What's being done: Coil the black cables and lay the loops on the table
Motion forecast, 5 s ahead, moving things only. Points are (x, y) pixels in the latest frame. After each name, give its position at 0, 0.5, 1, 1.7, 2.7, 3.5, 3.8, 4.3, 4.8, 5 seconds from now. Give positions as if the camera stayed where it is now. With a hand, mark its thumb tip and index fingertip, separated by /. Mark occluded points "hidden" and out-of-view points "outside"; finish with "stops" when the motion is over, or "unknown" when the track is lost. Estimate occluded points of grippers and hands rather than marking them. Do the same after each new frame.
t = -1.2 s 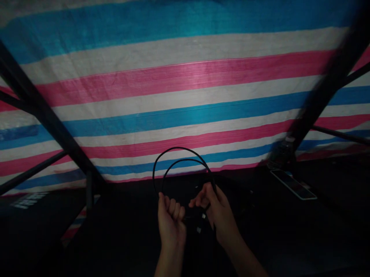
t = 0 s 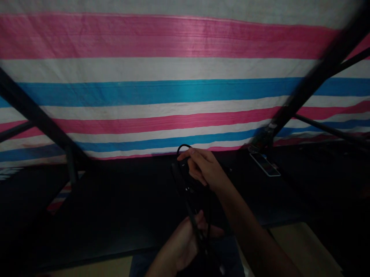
black cable with silver plugs: (188, 189) (158, 204) (149, 197) (158, 229) (205, 168) (203, 176) (202, 178) (202, 179) (199, 182) (199, 180)
pile of coiled black cables: (211, 177) (211, 177) (211, 177) (211, 177) (211, 177) (211, 177) (211, 177) (211, 177) (205, 175) (203, 176)
left hand: (202, 209)/(208, 225) (191, 206)/(188, 223) (180, 200)/(174, 228) (203, 233)/(192, 252) (190, 175)/(186, 169) (195, 168)/(189, 156) (187, 166)/(187, 160) (187, 161)/(185, 159) (183, 163)/(181, 160) (183, 165)/(182, 162)
right hand: (187, 149)/(178, 161) (201, 166)/(182, 171) (210, 224)/(180, 234) (189, 194)/(180, 194) (221, 165)/(220, 168) (211, 166)/(218, 157) (214, 167)/(214, 162) (224, 167)/(226, 162) (218, 163)/(217, 162) (218, 165)/(214, 164)

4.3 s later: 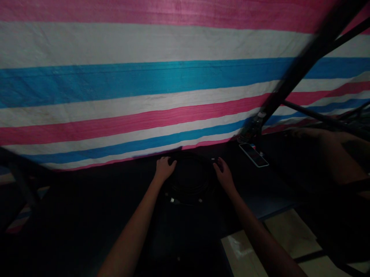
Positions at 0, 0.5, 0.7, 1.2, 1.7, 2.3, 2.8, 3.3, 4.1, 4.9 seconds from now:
black cable with silver plugs: (192, 178) (189, 183) (189, 182) (164, 199) (137, 208) (142, 206) (140, 206) (139, 207) (134, 205) (143, 220)
pile of coiled black cables: (191, 180) (189, 188) (188, 187) (158, 210) (127, 222) (137, 216) stops
left hand: (175, 161)/(172, 158) (169, 165)/(168, 161) (169, 168)/(168, 163) (140, 183)/(142, 180) (108, 199)/(112, 194) (124, 238)/(116, 228) (124, 230)/(116, 217) (104, 207)/(100, 205) (92, 211)/(97, 203) (122, 187)/(131, 185)
right hand: (214, 164)/(216, 158) (208, 161)/(207, 159) (207, 163)/(204, 161) (184, 173)/(182, 168) (160, 185)/(159, 176) (174, 194)/(168, 192) (173, 196)/(166, 191) (172, 196)/(166, 191) (179, 193)/(170, 182) (168, 173)/(157, 186)

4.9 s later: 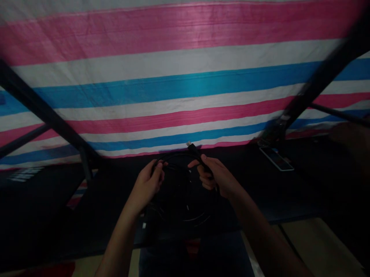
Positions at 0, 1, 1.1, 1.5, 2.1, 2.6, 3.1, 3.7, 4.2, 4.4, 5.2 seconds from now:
black cable with silver plugs: (179, 189) (149, 157) (145, 164) (122, 156) (139, 156) (157, 165) (149, 165) (160, 168) (158, 176) (168, 178) (187, 157)
left hand: (164, 163)/(168, 165) (117, 159)/(119, 181) (107, 167)/(111, 186) unknown
right hand: (199, 155)/(189, 166) (275, 145)/(263, 159) (272, 161)/(257, 172) (277, 175)/(270, 182) (283, 171)/(288, 170) (274, 181)/(277, 180) unknown

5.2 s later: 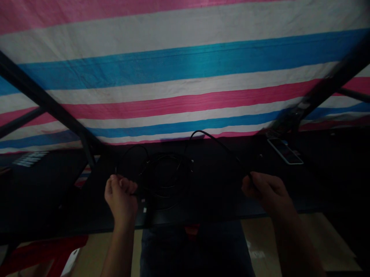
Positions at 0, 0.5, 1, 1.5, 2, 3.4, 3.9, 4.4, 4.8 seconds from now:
black cable with silver plugs: (188, 146) (201, 158) (216, 200) (220, 206) (205, 203) (200, 192) (201, 193) (194, 191) (196, 187)
left hand: (117, 172)/(123, 180) (126, 171)/(105, 168) (205, 188)/(193, 192) (198, 202)/(192, 205) (193, 198)/(191, 203) (186, 187)/(185, 193) (192, 189)/(190, 194) (184, 190)/(188, 195) (181, 188)/(188, 189)
right hand: (248, 174)/(243, 190) (232, 195)/(235, 212) (230, 209)/(238, 223) (241, 209)/(245, 220) (212, 206)/(218, 212) (210, 198)/(218, 207) (204, 195)/(210, 202) (197, 194)/(201, 201) (204, 190)/(212, 199)

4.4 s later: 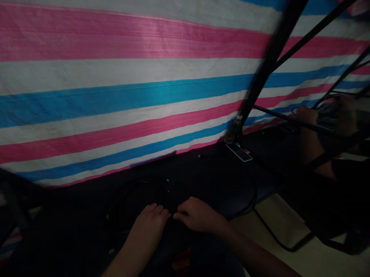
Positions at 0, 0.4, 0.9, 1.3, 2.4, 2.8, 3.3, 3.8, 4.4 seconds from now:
black cable with silver plugs: (172, 215) (173, 210) (175, 210) (176, 214) (170, 242) (170, 243) (179, 261) (175, 257) (176, 257)
left hand: (162, 218)/(168, 222) (158, 217)/(166, 216) (162, 214)/(167, 220) (166, 224)/(168, 236) (155, 249)/(159, 262) (151, 246)/(153, 259) outside (160, 261)/outside (163, 262)/outside
right hand: (175, 218)/(181, 224) (182, 211)/(191, 218) (185, 204)/(196, 213) (183, 209)/(194, 218) (182, 233)/(192, 240) (189, 232)/(195, 240) (191, 239)/(197, 244) (186, 242)/(196, 251) (186, 247)/(194, 257)

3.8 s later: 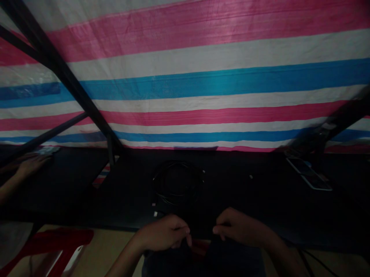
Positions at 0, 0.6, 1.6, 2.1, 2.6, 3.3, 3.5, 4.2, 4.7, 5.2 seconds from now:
black cable with silver plugs: (202, 237) (202, 237) (200, 229) (201, 247) (203, 232) (203, 211) (211, 208) (198, 160) (196, 157) (203, 171)
left hand: (190, 231)/(192, 250) (191, 234)/(192, 248) (184, 227)/(182, 243) (170, 248)/(173, 262) (169, 220)/(158, 241) unknown
right hand: (214, 231)/(224, 245) (213, 236)/(218, 249) (221, 226)/(228, 236) (227, 249)/(242, 263) (236, 235)/(255, 250) (257, 220)/(282, 241) (285, 219)/(312, 238) (242, 215)/(237, 222) (206, 219)/(203, 248) (232, 193)/(227, 185)

